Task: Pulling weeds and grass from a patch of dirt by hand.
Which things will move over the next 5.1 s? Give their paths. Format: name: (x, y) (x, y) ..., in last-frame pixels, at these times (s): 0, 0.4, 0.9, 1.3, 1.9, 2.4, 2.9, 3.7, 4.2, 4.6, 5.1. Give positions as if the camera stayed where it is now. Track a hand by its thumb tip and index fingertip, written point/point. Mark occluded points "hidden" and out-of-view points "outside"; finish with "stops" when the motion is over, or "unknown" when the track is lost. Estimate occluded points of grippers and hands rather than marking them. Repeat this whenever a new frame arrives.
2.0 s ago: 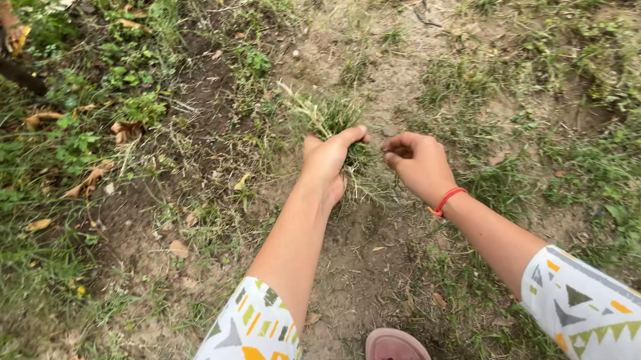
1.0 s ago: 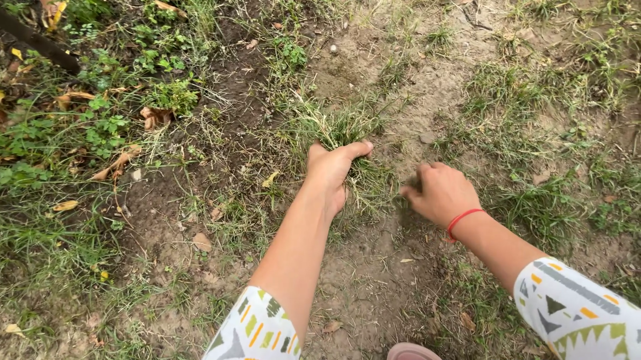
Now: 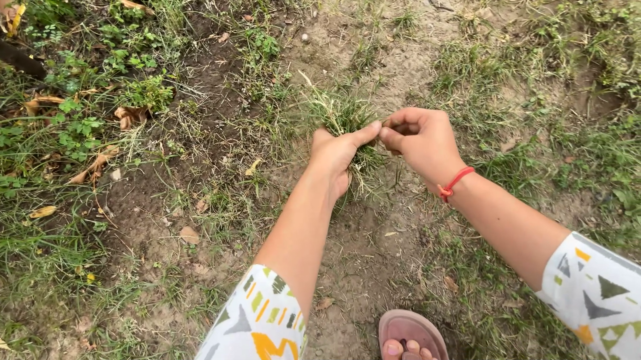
bunch of grass and weeds: (348, 126) (352, 125) (330, 128) (311, 130) (294, 135) (273, 131) (270, 127) (306, 137) (287, 140) (266, 150) (264, 151)
left hand: (376, 123)/(347, 129) (388, 125)/(354, 127) (355, 135)/(328, 132) (340, 135)/(297, 137) (321, 143)/(290, 139) (305, 137)/(268, 134) (303, 133)/(262, 134) (336, 131)/(298, 146) (315, 141)/(286, 145) (296, 156)/(266, 158) (293, 159)/(260, 161)
right hand: (382, 133)/(381, 129) (390, 131)/(381, 110) (365, 144)/(368, 132) (347, 140)/(348, 134) (360, 175)/(356, 163) (353, 194)/(339, 186) (356, 205)/(347, 207) (339, 145)/(338, 126) (348, 201)/(336, 191) (335, 226)/(332, 221) (341, 244)/(327, 241)

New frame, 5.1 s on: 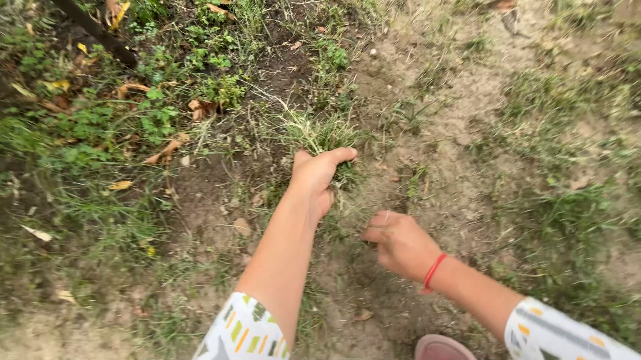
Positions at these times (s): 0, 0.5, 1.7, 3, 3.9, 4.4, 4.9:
bunch of grass and weeds: (324, 143) (369, 140) (338, 138) (330, 141) (355, 146) (354, 149) (346, 151)
left hand: (352, 153)/(318, 152) (402, 135)/(373, 141) (371, 146)/(330, 145) (363, 150)/(329, 145) (387, 155)/(353, 152) (384, 165)/(348, 156) (377, 168)/(344, 160)
right hand: (386, 242)/(372, 237) (400, 154)/(399, 146) (422, 209)/(413, 204) (398, 220)/(396, 222) (405, 164)/(403, 127) (405, 277)/(394, 266) (419, 270)/(418, 271)

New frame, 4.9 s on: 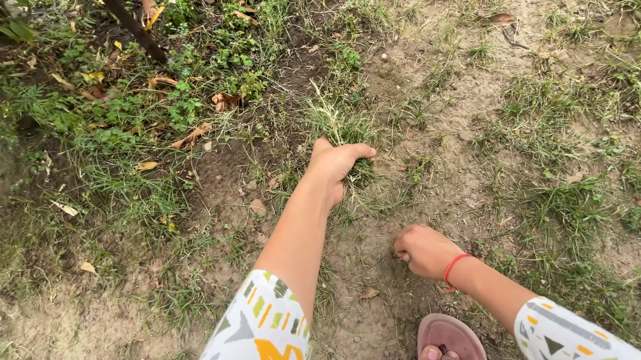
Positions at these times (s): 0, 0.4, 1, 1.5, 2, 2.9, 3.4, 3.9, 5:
bunch of grass and weeds: (344, 136) (351, 139) (352, 135) (352, 131) (359, 138) (339, 131) (335, 132) (371, 136) (360, 130)
left hand: (372, 151)/(341, 145) (380, 154)/(354, 152) (379, 147)/(350, 140) (381, 148)/(353, 136) (393, 151)/(351, 142) (368, 142)/(339, 138) (361, 145)/(339, 138) (402, 144)/(353, 140) (389, 145)/(345, 132)
right hand: (410, 255)/(410, 256) (393, 184)/(388, 184) (390, 209)/(378, 201) (397, 270)/(396, 270) (385, 166)/(384, 161) (351, 259)/(342, 247) (365, 240)/(357, 242) (402, 164)/(398, 148) (383, 247)/(378, 244)

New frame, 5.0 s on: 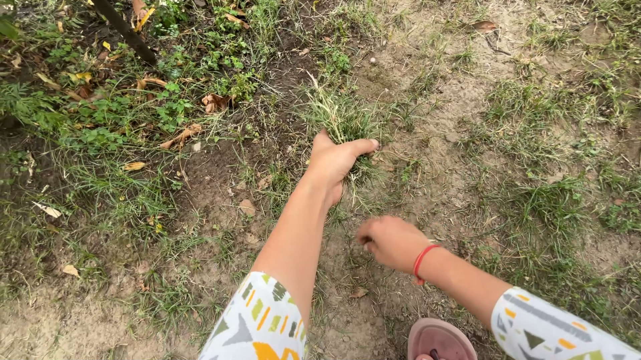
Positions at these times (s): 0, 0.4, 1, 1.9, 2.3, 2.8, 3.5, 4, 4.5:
bunch of grass and weeds: (346, 131) (340, 130) (317, 128) (307, 128) (324, 124) (351, 94) (358, 91) (354, 99) (345, 101)
left hand: (374, 146)/(331, 134) (368, 144)/(346, 128) (340, 141)/(316, 125) (333, 140)/(313, 128) (350, 136)/(326, 127) (386, 107)/(345, 99) (393, 106)/(354, 93) (382, 110)/(354, 99) (376, 115)/(328, 110)
right hand: (370, 247)/(366, 244) (329, 260)/(320, 253) (359, 202)/(353, 195) (348, 212)/(343, 205) (360, 140)/(361, 139) (386, 110)/(379, 102) (396, 117)/(389, 95) (390, 123)/(396, 110) (387, 129)/(393, 123)

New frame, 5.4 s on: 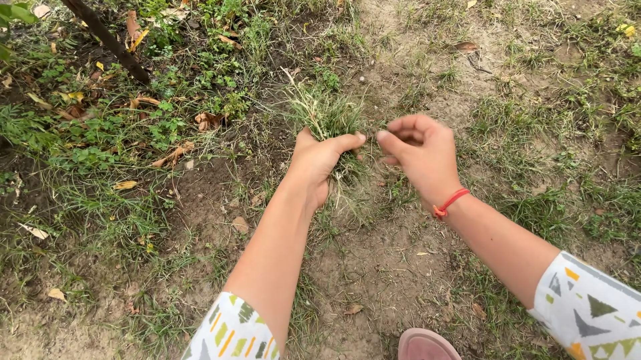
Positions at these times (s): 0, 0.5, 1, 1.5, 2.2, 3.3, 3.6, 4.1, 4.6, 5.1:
bunch of grass and weeds: (330, 125) (345, 122) (327, 120) (311, 119) (307, 119) (305, 135) (287, 137) (286, 142) (297, 141) (288, 144)
left hand: (362, 138)/(335, 127) (376, 144)/(355, 126) (354, 137)/(325, 121) (337, 136)/(318, 117) (332, 135)/(309, 118) (333, 145)/(291, 144) (316, 149)/(282, 146) (311, 155)/(285, 148) (322, 152)/(296, 148) (311, 156)/(287, 152)
right hand: (381, 140)/(387, 130) (393, 184)/(395, 181) (385, 167)/(385, 162) (384, 202)/(366, 198) (376, 210)/(367, 206) (351, 150)/(361, 126) (335, 227)/(328, 227) (346, 230)/(347, 224) (327, 220)/(318, 219) (338, 196)/(335, 190)

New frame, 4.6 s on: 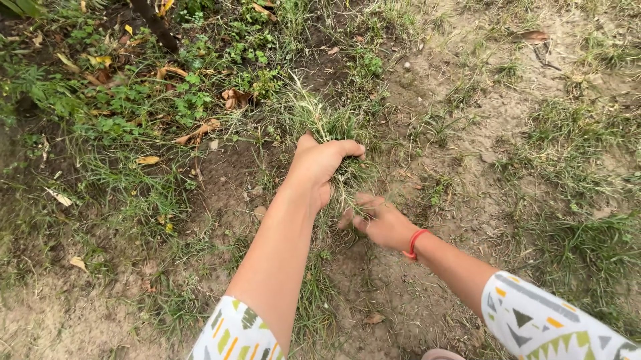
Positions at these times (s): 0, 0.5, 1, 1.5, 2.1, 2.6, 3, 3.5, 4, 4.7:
bunch of grass and weeds: (334, 134) (323, 137) (319, 133) (371, 138) (359, 133) (346, 136) (347, 138) (362, 147) (378, 143) (386, 150)
left hand: (360, 149)/(331, 142) (348, 153)/(321, 144) (345, 149)/(317, 140) (411, 150)/(364, 135) (387, 152)/(340, 138) (372, 150)/(342, 140) (375, 152)/(349, 143) (388, 158)/(368, 148) (414, 150)/(385, 142) (414, 162)/(377, 159)
right hand: (355, 219)/(346, 218) (369, 196)/(367, 189) (383, 186)/(379, 185) (403, 170)/(399, 161) (412, 172)/(404, 162) (391, 228)/(385, 221) (379, 233)/(373, 231) (404, 178)/(408, 180) (429, 164)/(423, 133) (428, 284)/(426, 276)

